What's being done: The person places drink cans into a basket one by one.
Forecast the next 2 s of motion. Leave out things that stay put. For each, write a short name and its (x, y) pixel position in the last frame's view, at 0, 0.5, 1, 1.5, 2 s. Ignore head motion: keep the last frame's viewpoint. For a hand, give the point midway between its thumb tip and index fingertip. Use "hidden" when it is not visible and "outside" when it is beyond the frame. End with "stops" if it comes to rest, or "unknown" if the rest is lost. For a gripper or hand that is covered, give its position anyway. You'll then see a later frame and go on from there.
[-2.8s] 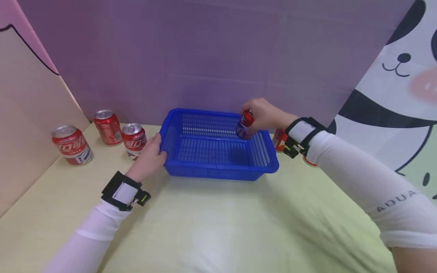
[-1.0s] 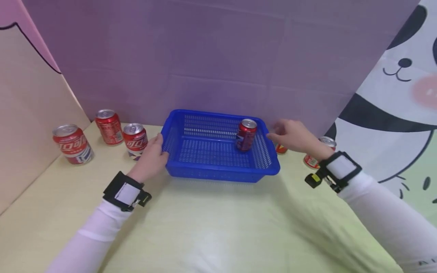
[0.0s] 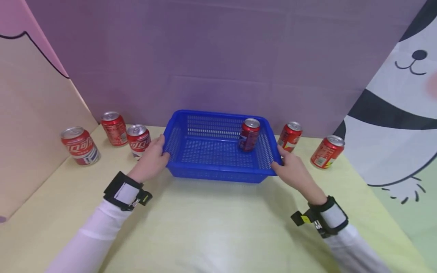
red cola can with white band: (139, 142) (139, 142) (141, 145) (141, 144) (140, 121)
left hand: (167, 143) (143, 127) (145, 131) (150, 143) (148, 122)

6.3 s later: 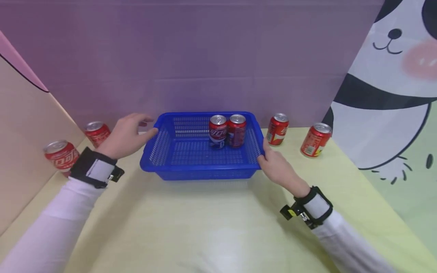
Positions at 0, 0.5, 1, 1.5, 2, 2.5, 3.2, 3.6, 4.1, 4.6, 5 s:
left hand: (158, 125) (150, 140) (151, 146) stops
right hand: (264, 145) (264, 144) (264, 145) (264, 144) (262, 142) (295, 129) (307, 130) (309, 134) (305, 141) (306, 143) (302, 137)

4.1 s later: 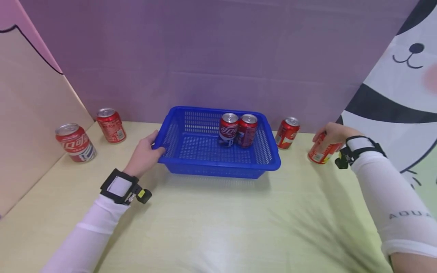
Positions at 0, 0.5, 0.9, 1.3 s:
red cola can with yellow patch: (325, 147) (325, 149) (322, 141) (312, 127)
right hand: (314, 147) (315, 149) (313, 142) (304, 129)

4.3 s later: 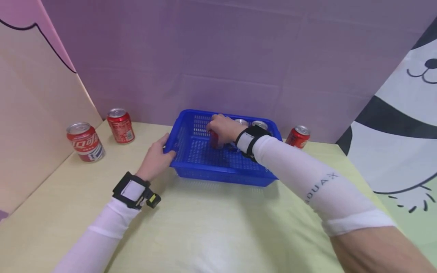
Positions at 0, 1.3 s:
right hand: (214, 139) (242, 112)

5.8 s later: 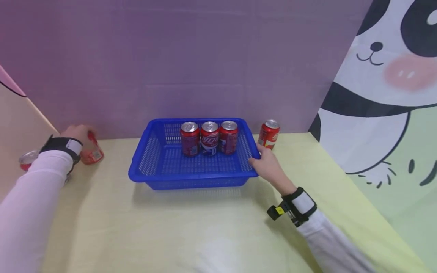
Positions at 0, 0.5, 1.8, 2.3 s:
red cola can with yellow patch: (89, 148) (89, 148) (156, 123) (200, 136)
left hand: (97, 142) (97, 143) (163, 120) (208, 137)

